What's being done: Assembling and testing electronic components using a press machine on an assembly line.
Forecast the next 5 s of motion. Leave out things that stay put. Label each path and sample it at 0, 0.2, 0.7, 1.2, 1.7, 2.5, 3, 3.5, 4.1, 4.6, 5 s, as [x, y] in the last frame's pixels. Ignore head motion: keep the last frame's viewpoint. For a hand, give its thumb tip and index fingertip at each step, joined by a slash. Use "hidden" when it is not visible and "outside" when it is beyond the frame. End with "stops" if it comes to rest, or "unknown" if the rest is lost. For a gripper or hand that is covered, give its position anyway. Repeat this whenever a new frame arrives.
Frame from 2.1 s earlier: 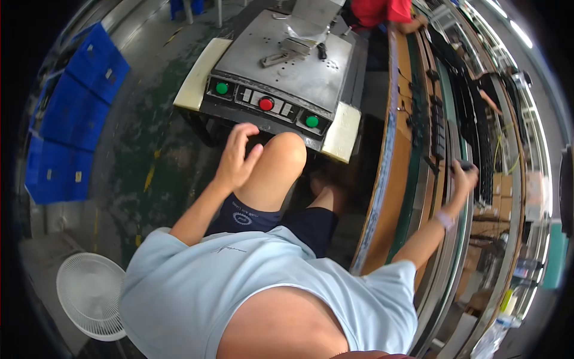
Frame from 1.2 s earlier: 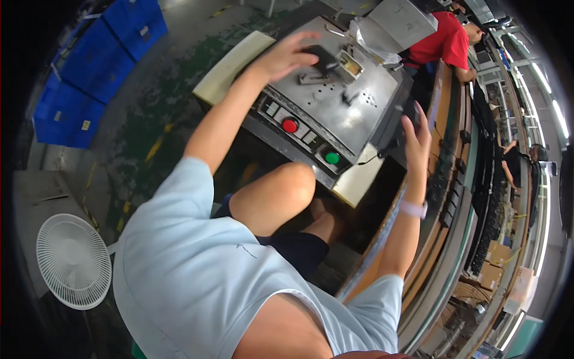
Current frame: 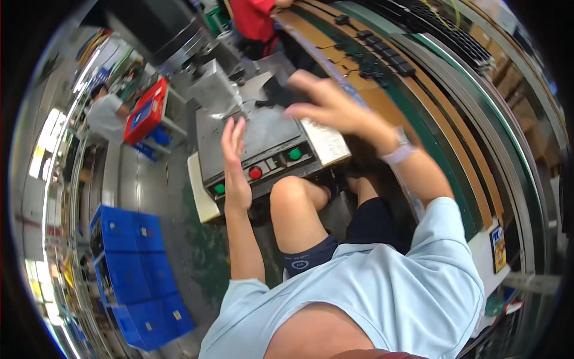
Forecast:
black power adapter with cord: [280, 92] [444, 57] hidden hidden hidden hidden hidden hidden hidden hidden hidden
black power adapter with cord: [234, 113] [234, 113] [234, 113] [231, 110] [225, 105] [222, 198] [228, 149] [491, 92] hidden hidden hidden
black power adapter with cord: [405, 69] [405, 69] [408, 69] [415, 17] [286, 72] [232, 110] [232, 110] [232, 110] [232, 110] [232, 108] [199, 154]
black power adapter with cord: [396, 61] [396, 61] [396, 61] [396, 61] [396, 61] [396, 61] [396, 61] [396, 61] [397, 58] [357, 14] [245, 91]
left hand: [237, 159]/[244, 130] [290, 187]/[290, 171] [276, 175]/[277, 168] [230, 119]/[215, 105] [224, 114]/[210, 98] [232, 193]/[221, 189] [227, 147]/[220, 132] [296, 189]/[291, 177] [255, 163]/[253, 156] [232, 113]/[226, 103] [196, 160]/[192, 142]
right hand: [292, 113]/[292, 98] [447, 67]/[449, 51] [408, 64]/[425, 65] [407, 25]/[410, 5] [288, 81]/[285, 69] [260, 124]/[236, 110] [242, 167]/[231, 150] [489, 99]/[497, 93] [398, 68]/[412, 61] [370, 24]/[368, 18] [254, 95]/[248, 80]

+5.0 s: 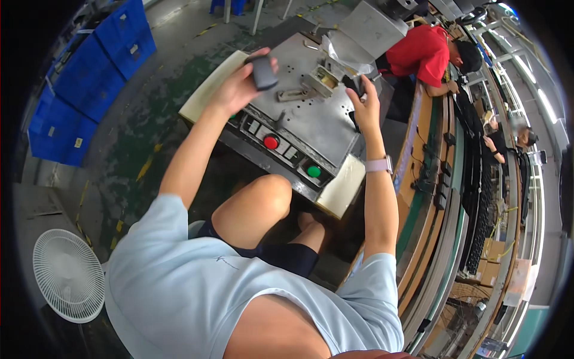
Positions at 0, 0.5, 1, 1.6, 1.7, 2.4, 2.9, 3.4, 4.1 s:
black power adapter with cord: [263, 72] [224, 119] [359, 130] hidden hidden hidden hidden hidden hidden
black power adapter with cord: [356, 85] [328, 77] stops
black power adapter with cord: [439, 202] [439, 202] [439, 202] [439, 202] [439, 202] [468, 224] [383, 216] [361, 200] [343, 222]
left hand: [251, 69]/[267, 51] [229, 124]/[228, 109] [327, 122]/[335, 92] [288, 200]/[299, 184] [293, 197]/[305, 182] [366, 190]/[386, 176] [374, 225]/[399, 206] [358, 211]/[375, 193] [347, 241]/[370, 210]
right hand: [349, 91]/[361, 78] [319, 164]/[321, 115] [352, 136]/[348, 141] [449, 241]/[455, 249] [441, 198]/[445, 211] [452, 226]/[473, 211] [382, 225]/[403, 210] [360, 208]/[375, 195] [361, 229]/[369, 230]

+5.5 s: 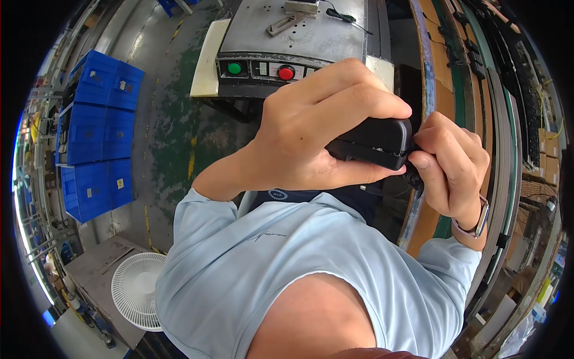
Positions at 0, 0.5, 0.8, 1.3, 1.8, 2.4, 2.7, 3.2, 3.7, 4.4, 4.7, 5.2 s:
black power adapter with cord: [372, 142] [370, 140] [368, 133] [358, 134] [353, 113] [359, 107] [369, 121] [372, 168] [372, 178] [365, 178] [372, 179] [374, 186]
left hand: [381, 155]/[399, 116] [379, 155]/[392, 119] [385, 160]/[389, 104] [375, 177]/[381, 109] [378, 155]/[380, 92] [380, 167]/[386, 90] [378, 157]/[395, 104] [366, 180]/[382, 154] [364, 192]/[387, 167] [352, 186]/[380, 169] [363, 188]/[382, 165] [367, 197]/[387, 167]
right hand: [403, 149]/[414, 153] [399, 153]/[411, 159] [391, 156]/[411, 128] [361, 162]/[386, 120] [354, 144]/[374, 108] [351, 122]/[365, 95] [366, 132]/[384, 100] [365, 177]/[386, 147] [371, 188]/[392, 158] [374, 189]/[386, 166] [375, 185]/[394, 163] [377, 191]/[397, 165]

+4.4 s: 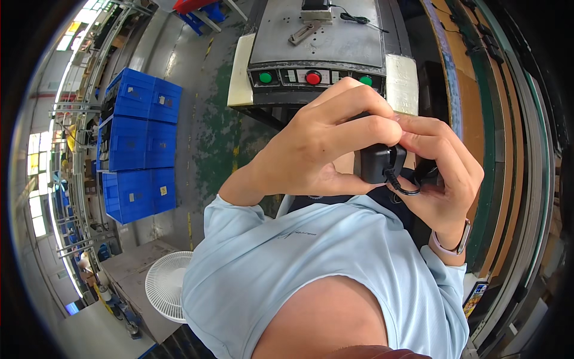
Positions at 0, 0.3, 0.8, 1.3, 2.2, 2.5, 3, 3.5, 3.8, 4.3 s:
black power adapter with cord: [316, 4] [316, 4] [316, 4] [316, 4] [316, 4] [316, 4] [316, 4] [316, 4] [306, 0] [253, 87]
black power adapter with cord: [378, 156] [386, 156] [384, 159] [390, 120] [391, 151] [387, 157] [387, 94] [412, 41] [398, 7] [312, 5]
left hand: [373, 171]/[392, 146] [384, 172]/[394, 143] [385, 177]/[395, 141] [415, 164]/[408, 93] [407, 191]/[396, 136] [397, 170]/[381, 134] [396, 119]/[394, 80] [313, 19]/[302, 6] [307, 6]/outside [262, 88]/[259, 79]
right hand: [392, 170]/[399, 144] [393, 166]/[406, 140] [392, 168]/[406, 139] [391, 147]/[415, 111] [378, 179]/[400, 130] [379, 176]/[397, 131] [407, 112]/[413, 77] [411, 47]/[408, 38] [397, 12]/[398, 3] [320, 14]/outside

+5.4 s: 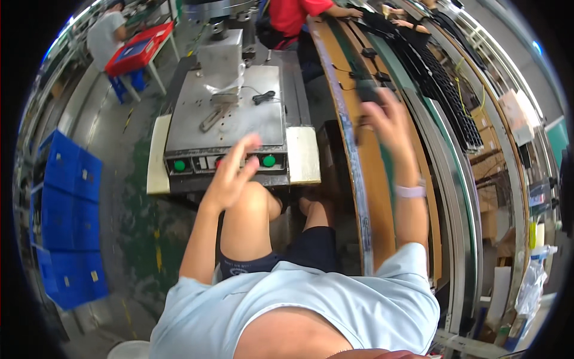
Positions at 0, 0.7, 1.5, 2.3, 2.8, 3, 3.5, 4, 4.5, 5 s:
black power adapter with cord: [224, 93] [224, 93] [224, 93] [226, 83] [172, 185] [179, 177] [254, 114] hidden hidden hidden
black power adapter with cord: [391, 97] [391, 97] [415, 152] [326, 71] [217, 88] [219, 92] [219, 92] [219, 92] [219, 92] [208, 90]
black power adapter with cord: [386, 87] [386, 87] [386, 87] [386, 87] [386, 87] [386, 87] [386, 87] [386, 87] [441, 133] [316, 74]
left hand: [255, 162]/[257, 141] [284, 201]/[283, 188] [267, 197]/[267, 188] [217, 91]/[211, 68] [169, 174]/[167, 161] [188, 177]/[178, 166] [246, 128]/[244, 104] [258, 196]/[259, 184] [208, 125]/[204, 118] [205, 94]/[202, 72]
right hand: [365, 109]/[365, 97] [391, 83]/[401, 80] [404, 153]/[421, 149] [334, 85]/[335, 65] [228, 95]/[219, 76] [250, 119]/[233, 92] [260, 133]/[257, 121] [460, 185]/[467, 190] [425, 135]/[440, 128] [312, 87]/[314, 71]

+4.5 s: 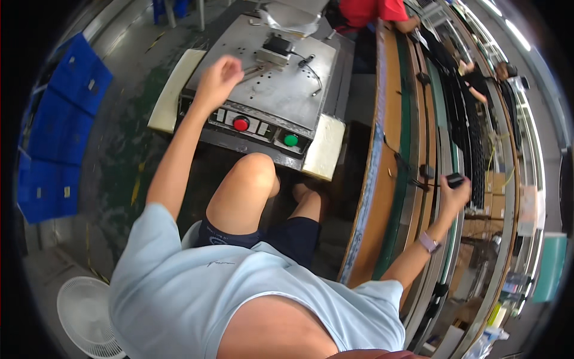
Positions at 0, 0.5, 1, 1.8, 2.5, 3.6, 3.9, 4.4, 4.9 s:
black power adapter with cord: [278, 46] [259, 43] [182, 128] [191, 112] [457, 228] hidden hidden hidden hidden
black power adapter with cord: [455, 180] [365, 75] [274, 43] [276, 51] [276, 51] [277, 45] [256, 50] [190, 124] [260, 96]
black power adapter with cord: [427, 171] [427, 171] [427, 171] [427, 171] [427, 171] [380, 82] [339, 67] [277, 47] [271, 52]
left hand: [242, 79]/[241, 70] [252, 46]/[257, 24] [194, 126]/[192, 113] [210, 116]/[207, 101] [268, 169]/[273, 154] [271, 50]/[273, 28] [248, 53]/[252, 27] [199, 128]/[192, 111] [262, 105]/[261, 74]
right hand: [441, 176]/[456, 176] [363, 87]/[371, 73] [277, 56]/[272, 37] [292, 140]/[289, 99] [452, 222]/[457, 223] [376, 92]/[386, 77] [331, 73]/[341, 59] [277, 69]/[276, 41] [253, 130]/[261, 94]

